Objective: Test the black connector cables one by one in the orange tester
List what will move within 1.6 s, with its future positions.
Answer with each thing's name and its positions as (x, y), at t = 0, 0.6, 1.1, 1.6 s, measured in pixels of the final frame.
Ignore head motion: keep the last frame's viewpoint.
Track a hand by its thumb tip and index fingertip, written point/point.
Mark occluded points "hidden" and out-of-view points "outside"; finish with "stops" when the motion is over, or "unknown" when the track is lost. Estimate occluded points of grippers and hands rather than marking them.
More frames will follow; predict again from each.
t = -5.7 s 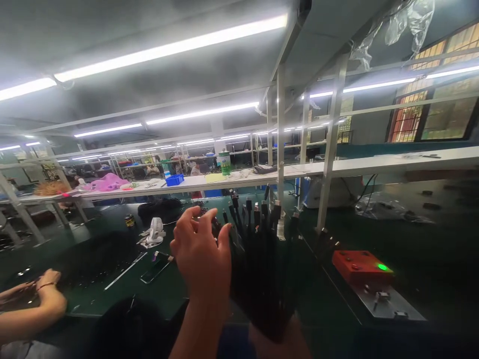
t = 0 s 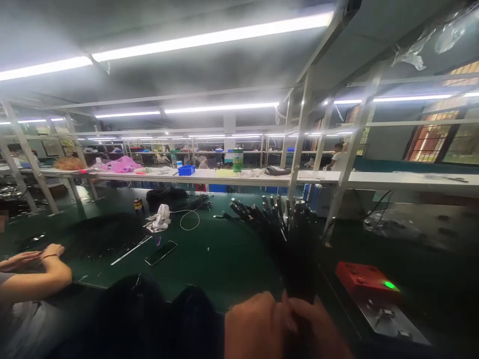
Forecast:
bundle of black connector cables: (293, 254) (277, 261) (280, 263) (281, 263)
left hand: (273, 303)/(278, 326) (240, 232)/(248, 223) (252, 239)/(253, 233) (265, 221)/(255, 223)
right hand: (289, 298)/(294, 320) (264, 306)/(269, 321) (266, 311)/(275, 321) (270, 320)/(276, 328)

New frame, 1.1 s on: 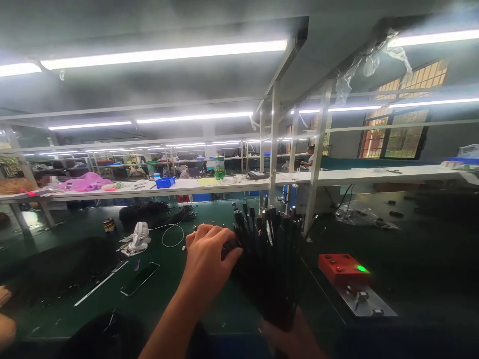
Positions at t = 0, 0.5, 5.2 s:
bundle of black connector cables: (268, 269) (269, 270) (361, 278)
left hand: (238, 249)/(239, 243) (249, 229)/(240, 233) (362, 295)/(358, 284)
right hand: (259, 323)/(268, 332) (264, 333)/(271, 340) (378, 306)/(359, 284)

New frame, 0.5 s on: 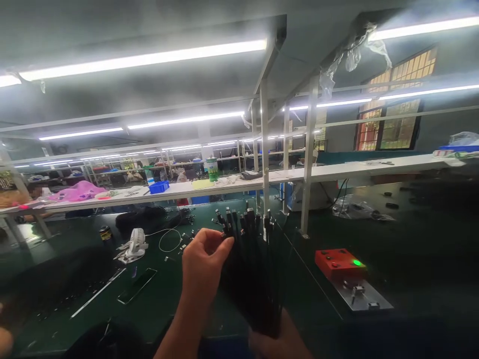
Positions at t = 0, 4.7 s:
bundle of black connector cables: (253, 274) (352, 274)
left hand: (231, 235)/(223, 238) (354, 292)/(350, 281)
right hand: (250, 339)/(256, 345) (369, 302)/(350, 281)

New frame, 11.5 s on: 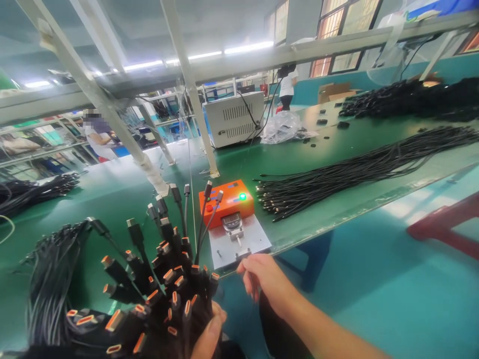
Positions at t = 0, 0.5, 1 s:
single black connector cable: (248, 294) (248, 284) hidden
right hand: (244, 261)/(240, 271) (246, 267)/(241, 279) (270, 281)/(282, 296)

